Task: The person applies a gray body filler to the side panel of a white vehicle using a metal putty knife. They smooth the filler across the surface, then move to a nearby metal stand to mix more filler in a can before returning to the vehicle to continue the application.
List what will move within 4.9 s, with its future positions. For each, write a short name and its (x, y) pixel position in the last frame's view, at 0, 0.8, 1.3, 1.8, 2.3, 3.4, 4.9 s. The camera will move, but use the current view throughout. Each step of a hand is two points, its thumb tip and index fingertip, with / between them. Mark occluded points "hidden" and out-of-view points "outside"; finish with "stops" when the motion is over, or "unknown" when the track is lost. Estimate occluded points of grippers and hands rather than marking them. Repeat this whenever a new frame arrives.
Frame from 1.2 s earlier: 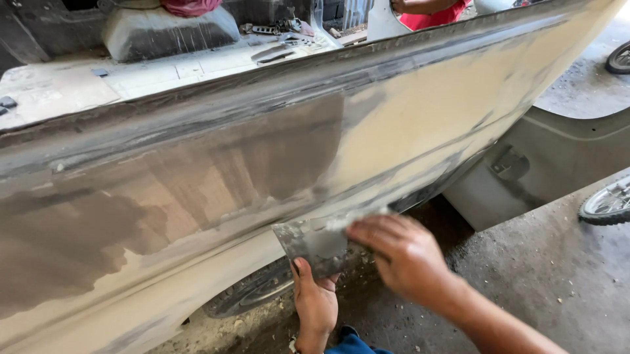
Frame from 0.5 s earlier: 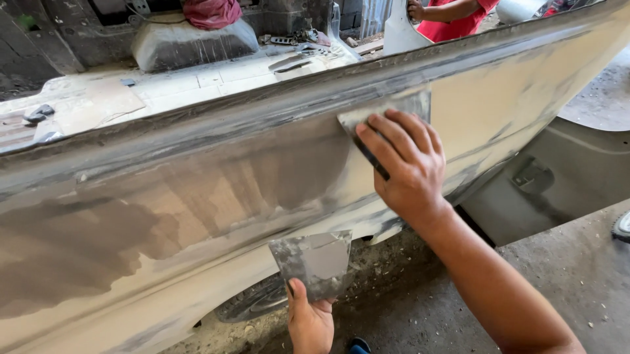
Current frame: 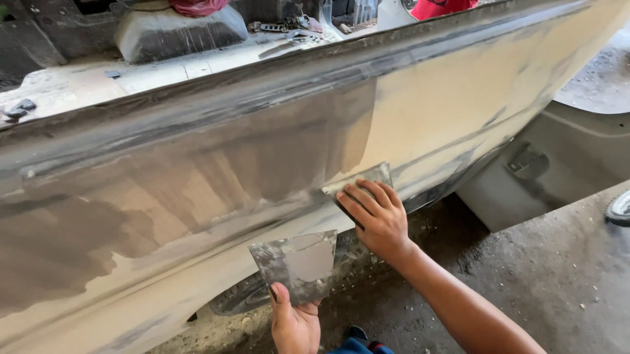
wide metal scraper loaded with gray filler: (296, 267) (290, 274) (291, 276) (285, 277) (294, 277) (316, 263) (255, 286)
metal putty knife with black grip: (359, 191) (360, 173) (367, 150) (350, 176) (405, 125) (408, 104) (315, 209)
left hand: (273, 286)/(279, 261) (265, 294)/(272, 268) (268, 295)/(277, 271) (261, 295)/(268, 274) (270, 296)/(278, 272) (294, 278)/(296, 255) (227, 302)/(242, 276)
right hand: (356, 206)/(342, 190) (347, 189)/(338, 177) (364, 167)/(347, 154) (338, 192)/(327, 176) (401, 135)/(388, 122) (405, 122)/(390, 103) (319, 228)/(294, 211)

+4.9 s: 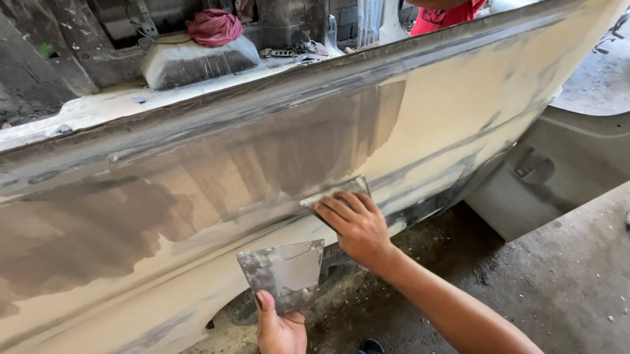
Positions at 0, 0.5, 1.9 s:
wide metal scraper loaded with gray filler: (282, 276) (280, 277) (402, 214)
metal putty knife with black grip: (337, 200) (342, 156) (450, 226)
left hand: (259, 291)/(269, 269) (254, 294)/(265, 269) (387, 225)/(391, 213)
right hand: (341, 218)/(318, 202) (333, 175)/(320, 157) (472, 236)/(452, 224)

